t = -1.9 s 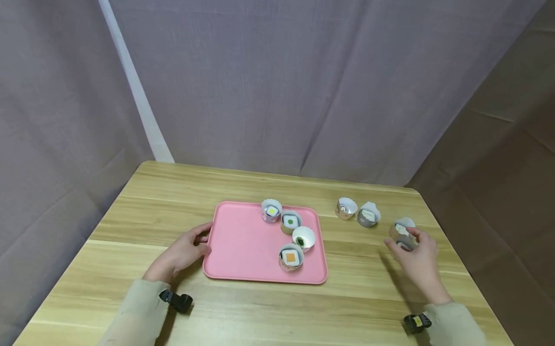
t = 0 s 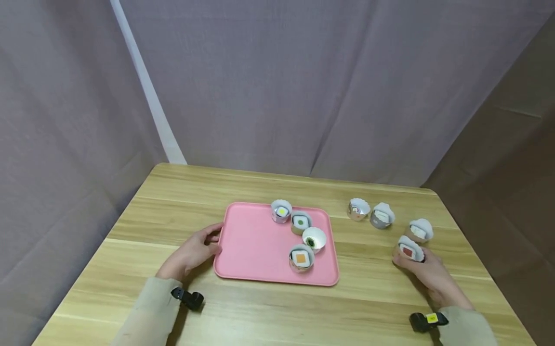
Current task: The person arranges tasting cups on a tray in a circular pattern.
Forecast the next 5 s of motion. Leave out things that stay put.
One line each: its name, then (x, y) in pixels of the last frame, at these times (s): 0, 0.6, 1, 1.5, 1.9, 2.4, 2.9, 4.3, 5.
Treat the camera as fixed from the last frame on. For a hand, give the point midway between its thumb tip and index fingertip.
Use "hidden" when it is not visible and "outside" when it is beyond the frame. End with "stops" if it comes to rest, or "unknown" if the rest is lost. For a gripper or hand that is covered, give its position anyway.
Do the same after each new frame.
foil cup with red-centered sushi: (408, 251) (411, 250) (386, 238) (342, 233) (318, 235) (299, 239) (285, 248) (276, 260) (278, 263)
right hand: (408, 251) (407, 249) (386, 239) (344, 233) (321, 236) (301, 240) (288, 249) (280, 259) (284, 263)

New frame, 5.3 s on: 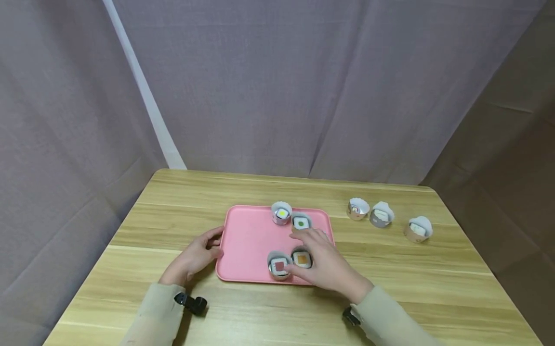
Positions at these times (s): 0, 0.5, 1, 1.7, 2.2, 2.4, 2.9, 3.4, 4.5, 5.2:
foil cup with white square sushi: (418, 230) (418, 230) (418, 230) (418, 230) (418, 230) (418, 230) (417, 226) (416, 227) (404, 215) (349, 217)
right hand: (297, 251) (338, 236) (360, 235) (390, 227) (428, 215) (434, 216) (427, 223) (412, 230) (404, 215) (353, 219)

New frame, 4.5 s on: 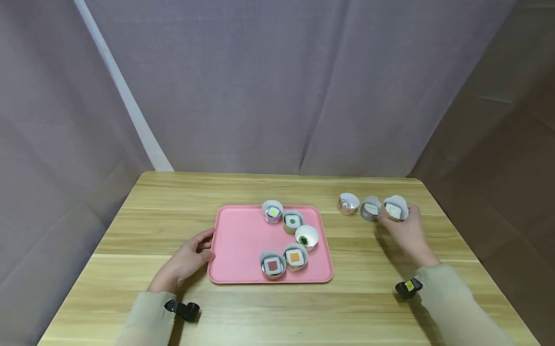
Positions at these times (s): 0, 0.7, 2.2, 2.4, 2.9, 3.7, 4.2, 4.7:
foil cup with white square sushi: (395, 210) (341, 214) (260, 237) (256, 241) (250, 249) (248, 260) stops
right hand: (394, 209) (344, 215) (265, 238) (260, 241) (255, 249) (254, 262) (256, 260) (278, 236)

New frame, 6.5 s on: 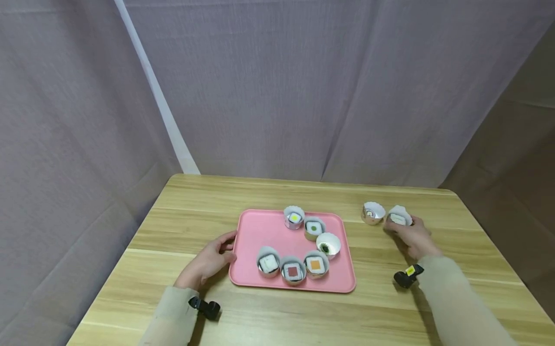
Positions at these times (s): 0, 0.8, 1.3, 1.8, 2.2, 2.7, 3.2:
foil cup with pale-striped sushi and peaked liner: (398, 218) (395, 221) (394, 219) (393, 216) (393, 214) (362, 212) (339, 215)

